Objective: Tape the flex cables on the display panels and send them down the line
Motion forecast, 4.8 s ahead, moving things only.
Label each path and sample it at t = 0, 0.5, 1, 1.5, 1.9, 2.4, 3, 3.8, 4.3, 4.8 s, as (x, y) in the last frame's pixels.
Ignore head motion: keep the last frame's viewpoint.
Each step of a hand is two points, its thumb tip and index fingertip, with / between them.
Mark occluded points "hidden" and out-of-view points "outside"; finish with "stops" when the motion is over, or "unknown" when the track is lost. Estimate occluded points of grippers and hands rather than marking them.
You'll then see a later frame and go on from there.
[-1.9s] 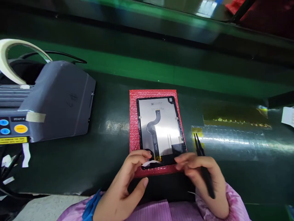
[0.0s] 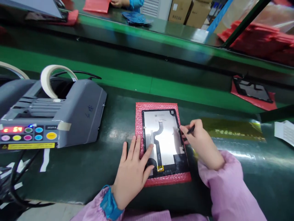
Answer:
black tweezers: (191, 130) (181, 89) (186, 110) (192, 138) (199, 167) (230, 156) (230, 156) (224, 151) (226, 151) (236, 160)
display panel with flex cable: (164, 142) (168, 93) (170, 60) stops
red bubble bag: (161, 143) (163, 101) (165, 59) stops
display panel with flex cable: (253, 90) (253, 90) (252, 77) (223, 87) (167, 135) (163, 138) (157, 141) (154, 141) (151, 136) (153, 136)
red bubble bag: (253, 95) (253, 95) (253, 86) (232, 94) (189, 133) (151, 141) stops
small yellow tape piece: hidden hidden hidden hidden hidden hidden hidden hidden (197, 145) (204, 151)
left hand: (149, 162)/(152, 146) (143, 151)/(145, 135) unknown
right hand: (179, 126)/(188, 127) (173, 91)/(182, 89) (216, 72)/(217, 72) (218, 102)/(215, 98) (193, 170)/(190, 169) (217, 146)/(213, 148) (216, 148)/(214, 152) (212, 142)/(213, 149) (211, 143)/(213, 149) (218, 150)/(221, 159)

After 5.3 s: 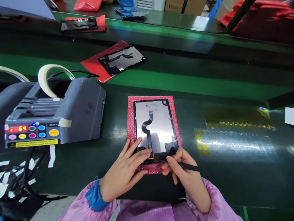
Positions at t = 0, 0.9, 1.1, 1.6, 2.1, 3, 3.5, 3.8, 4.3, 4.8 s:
black tweezers: (181, 165) (175, 163) (175, 164) (175, 163) (186, 164) (177, 164) (159, 130) (156, 128) (154, 124) (183, 116)
white tape strip: (52, 156) (52, 156) (52, 156) (52, 156) (52, 156) (149, 159) (141, 138) (142, 132) stops
left hand: (144, 168)/(152, 155) (145, 167)/(152, 155) (145, 167)/(152, 157) (145, 167)/(153, 160) (151, 175)/(158, 159) (145, 178)/(152, 167) (131, 153)/(140, 145) (132, 150)/(142, 141) (141, 151)/(145, 142) (144, 161)/(141, 143)
right hand: (166, 158)/(173, 164) (159, 156)/(167, 163) (159, 156)/(167, 163) (159, 155)/(167, 163) (174, 156)/(178, 161) (152, 170)/(167, 164) (143, 132)/(157, 132) (142, 128)/(153, 129) (143, 128)/(151, 125) (173, 111)/(182, 114)

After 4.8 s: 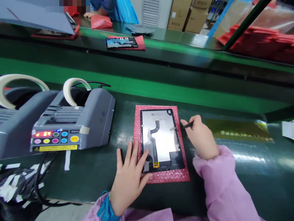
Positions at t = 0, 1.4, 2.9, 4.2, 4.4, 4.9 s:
black tweezers: (188, 125) (239, 125) (230, 145) (229, 145) (233, 145) (235, 107)
display panel with flex cable: hidden (293, 84) (293, 84) (293, 84) (293, 84) (243, 88)
red bubble bag: hidden outside outside outside outside (246, 92)
left hand: (150, 168)/(148, 150) (151, 152)/(165, 147) (191, 161)/(203, 155) (191, 162)/(203, 155) (190, 161)/(203, 155) (187, 162)/(202, 155)
right hand: (179, 120)/(187, 123) (228, 116)/(222, 120) (218, 138)/(217, 143) (216, 138)/(217, 144) (224, 139)/(225, 146) (233, 104)/(230, 103)

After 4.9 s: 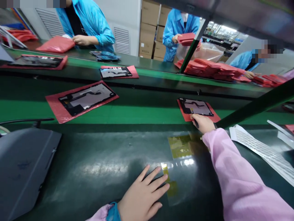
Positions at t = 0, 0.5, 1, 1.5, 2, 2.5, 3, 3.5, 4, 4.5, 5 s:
black tweezers: (196, 123) (188, 144) (170, 190) outside outside outside outside outside outside outside outside
display panel with flex cable: (196, 107) (184, 109) (125, 174) (109, 192) (113, 186) stops
red bubble bag: (198, 111) (188, 114) (136, 174) (124, 182) stops
small yellow tape piece: hidden hidden hidden (125, 214) outside outside stops
left hand: (156, 203)/(171, 188) (146, 162)/(155, 154) (105, 179)/(119, 167) outside/(74, 213) outside/(107, 219) outside outside outside outside outside outside
right hand: (194, 120)/(191, 120) (179, 116)/(176, 116) (163, 205)/(157, 207) (142, 220)/(143, 216) outside outside outside outside outside outside outside

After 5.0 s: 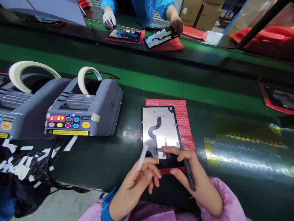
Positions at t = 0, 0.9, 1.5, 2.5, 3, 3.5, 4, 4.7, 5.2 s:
black tweezers: (187, 167) (162, 127) (196, 122) hidden hidden (214, 164) (238, 153) (235, 151) (242, 154)
display panel with flex cable: (280, 98) (280, 98) (280, 98) (260, 89) (228, 107) (180, 134) (171, 132) stops
red bubble bag: (277, 101) (277, 101) (277, 101) (259, 94) (230, 113) (188, 140) (181, 134) stops
white tape strip: (143, 157) (148, 135) (150, 134) hidden hidden hidden hidden hidden hidden
left hand: (151, 173)/(157, 164) (145, 149)/(150, 142) (149, 154)/(153, 139) unknown
right hand: (166, 171)/(173, 164) (150, 131)/(156, 128) (182, 117)/(192, 119) (231, 83)/(227, 84) unknown

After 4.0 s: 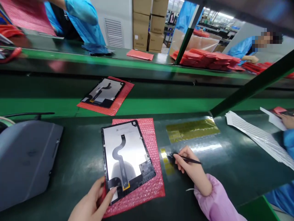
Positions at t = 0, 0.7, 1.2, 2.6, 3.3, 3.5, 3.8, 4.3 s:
black tweezers: (187, 159) (186, 158) (188, 160) (150, 176) stops
small yellow tape piece: (165, 157) (165, 157) (166, 160) (128, 188) stops
left hand: (114, 187)/(109, 179) (123, 200)/(124, 174) (124, 201)/(124, 175) (126, 209)/(129, 187) stops
right hand: (175, 154)/(181, 157) (172, 152)/(179, 159) (174, 154)/(181, 162) (131, 181)/(142, 184) stops

